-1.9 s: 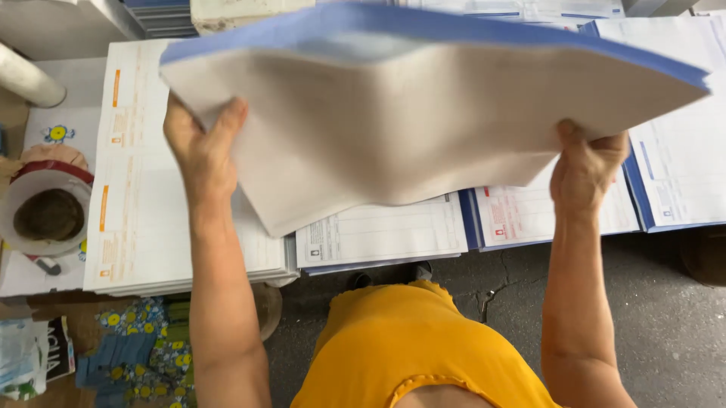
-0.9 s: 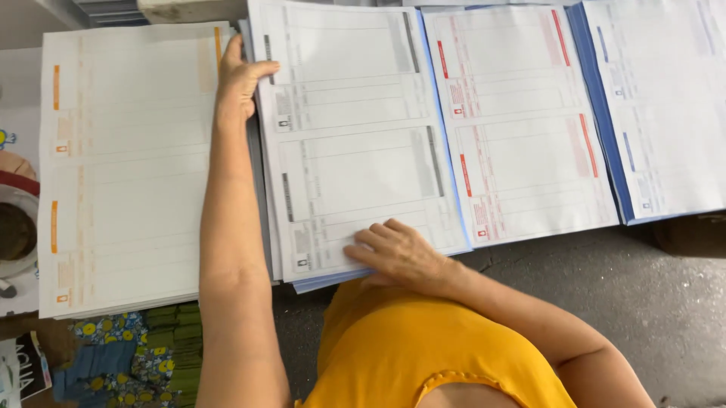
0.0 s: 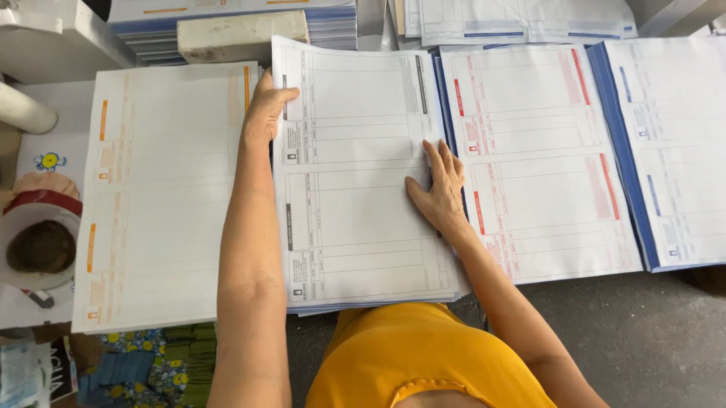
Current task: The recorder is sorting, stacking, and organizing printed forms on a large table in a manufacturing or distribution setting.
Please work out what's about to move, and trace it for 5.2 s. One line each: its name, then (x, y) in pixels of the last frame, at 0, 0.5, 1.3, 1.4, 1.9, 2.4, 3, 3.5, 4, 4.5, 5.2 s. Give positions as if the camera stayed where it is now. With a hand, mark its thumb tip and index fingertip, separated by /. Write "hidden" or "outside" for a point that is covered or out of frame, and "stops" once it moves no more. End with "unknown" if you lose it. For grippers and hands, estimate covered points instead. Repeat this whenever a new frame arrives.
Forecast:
stack of black-printed forms: (363, 176) (349, 178) (401, 140) stops
set of forms with orange top sheet: (165, 193) (165, 193) (165, 193) (165, 193) (138, 263) (272, 241) (339, 222) (549, 225) (593, 175) (621, 174) outside
set of forms with orange top sheet: hidden hidden hidden hidden hidden (129, 252) (118, 247) (320, 231) (365, 188) (391, 189) (559, 176)
left hand: (297, 91)/(289, 67) (302, 89)/(298, 51) (137, 320)/(134, 302) (132, 373)/(130, 359) (134, 364)/(125, 342) (154, 339)/(153, 328) (115, 318)/(86, 310) (375, 325)/(383, 300) (387, 278)/(381, 271) (424, 252)/(412, 252) (580, 289)/(580, 279)
right hand: (408, 183)/(424, 142) (409, 168)/(401, 130) (219, 296)/(207, 267) (207, 309)/(197, 273) (160, 277)/(178, 269) (298, 303)/(270, 300) (369, 307)/(376, 300) (510, 276)/(498, 277) (573, 271)/(580, 258) (687, 205)/(700, 172) outside

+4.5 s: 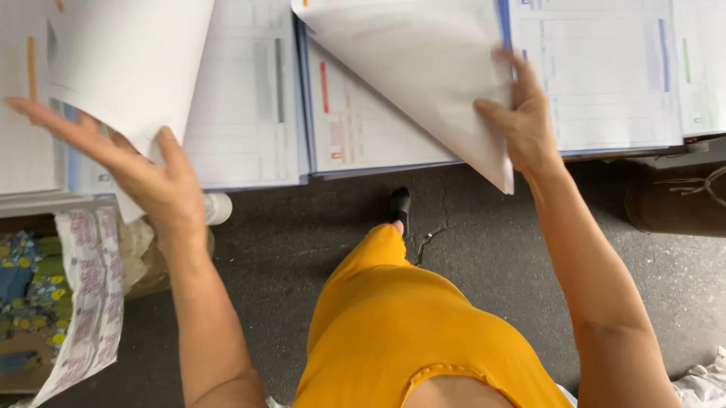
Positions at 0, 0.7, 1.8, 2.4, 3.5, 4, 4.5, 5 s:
set of forms with orange top sheet: (425, 68) (594, 55) hidden (672, 60) (547, 38) outside (677, 49) outside
set of forms with orange top sheet: (136, 68) (332, 59) (448, 60) (482, 59) outside hidden hidden hidden
left hand: (166, 138)/(87, 115) (371, 191)/(377, 183) (490, 161)/(504, 151) (492, 177)/(479, 175) (638, 132)/(662, 118) (595, 71)/(584, 67) (596, 64)/(591, 57) (614, 41)/(606, 27)
right hand: (480, 98)/(493, 61) (546, 183)/(565, 167) unknown

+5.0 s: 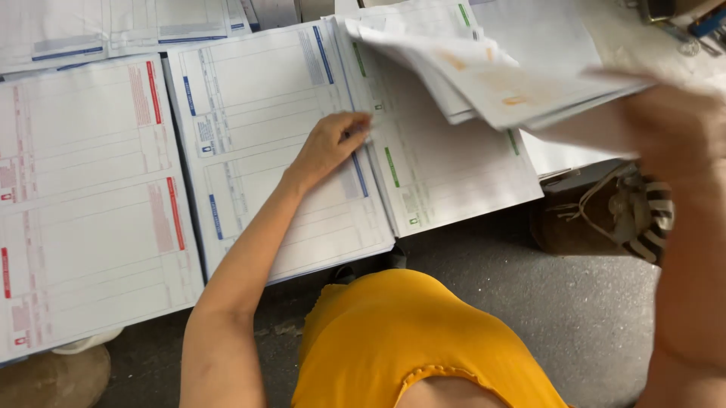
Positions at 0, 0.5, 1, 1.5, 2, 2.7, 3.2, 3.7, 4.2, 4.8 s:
set of forms with orange top sheet: (499, 79) (529, 25) (472, 28) (507, 49) (555, 86) (536, 79) stops
stack of green-printed forms: (442, 130) (442, 130) (442, 130) (442, 130) (442, 130) (428, 106) (426, 108) (424, 105) (426, 121) (390, 144)
left hand: (372, 136)/(369, 120) (348, 4)/outside (340, 33)/outside (370, 69)/(341, 27) (422, 171)/(409, 139) (349, 19)/(344, 18) (385, 19)/(365, 13) (384, 13)/(377, 4) (389, 16)/outside (248, 150)/(257, 134)
right hand: (578, 130)/(570, 138) (678, 59)/outside (607, 66)/(633, 41) (610, 57)/(622, 39) (595, 155)/(611, 147) (475, 99)/(483, 93) (475, 101)/(482, 91) (480, 98)/(488, 82) (480, 102)/(493, 78) outside

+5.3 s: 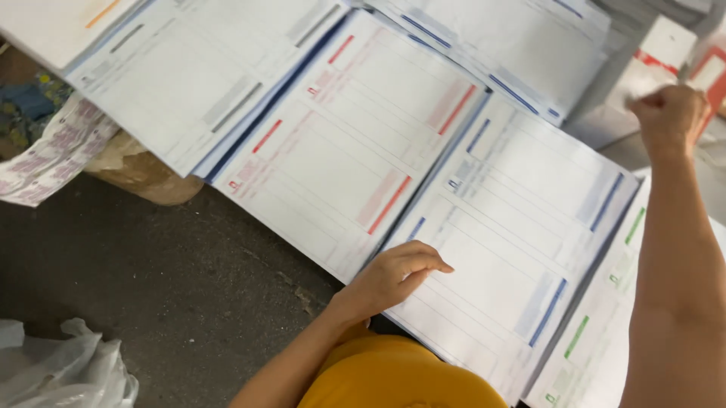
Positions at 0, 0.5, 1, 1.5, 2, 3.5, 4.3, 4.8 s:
set of forms with orange top sheet: (62, 23) (62, 23) (62, 23) (62, 23) (62, 23) (49, 12) (213, 92) (197, 79)
set of forms with orange top sheet: hidden hidden hidden hidden hidden hidden (96, 15) outside
left hand: (428, 268)/(443, 268) (432, 261)/(449, 246) (448, 391)/(459, 379) (336, 334)/(347, 328) (124, 99)/(142, 76) outside (57, 65)/(58, 56) (43, 49)/(36, 25)
right hand: (638, 107)/(643, 104) (605, 177)/(601, 188) (484, 364)/(481, 382) (394, 336)/(386, 338) (329, 97)/(363, 89) (83, 44)/(92, 50) (191, 197)/(205, 175) (195, 180)/(202, 176)

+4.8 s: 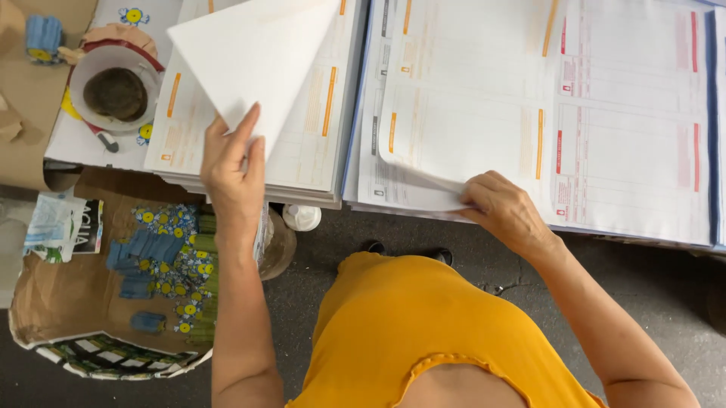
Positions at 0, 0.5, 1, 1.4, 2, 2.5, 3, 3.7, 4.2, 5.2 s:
set of forms with orange top sheet: (471, 91) (580, 117) (660, 92) (657, 100) outside outside outside outside outside outside
set of forms with orange top sheet: (255, 62) (405, 104) (434, 85) (481, 45) (646, 128) (665, 112) (638, 109) outside (669, 114) outside
left hand: (258, 138)/(257, 111) (419, 213)/(435, 204) (441, 189)/(433, 182) (439, 136)/(431, 112) (673, 229)/(675, 220) (645, 214)/(649, 208) (599, 151)/(588, 145) outside (663, 214)/(651, 209) outside
right hand: (460, 207)/(470, 199) (613, 161)/(624, 145) (634, 207)/(657, 192) (676, 215)/(680, 207) outside outside outside outside outside outside

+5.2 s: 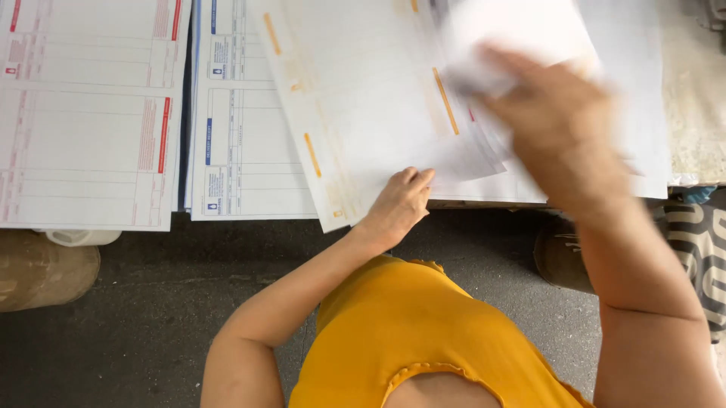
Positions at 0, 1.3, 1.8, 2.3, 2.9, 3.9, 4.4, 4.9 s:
set of forms with orange top sheet: (522, 45) hidden (542, 18) (531, 49) (578, 115) hidden hidden hidden
left hand: (423, 194)/(430, 181) outside outside (355, 35)/outside (319, 151)/(324, 134) outside outside outside

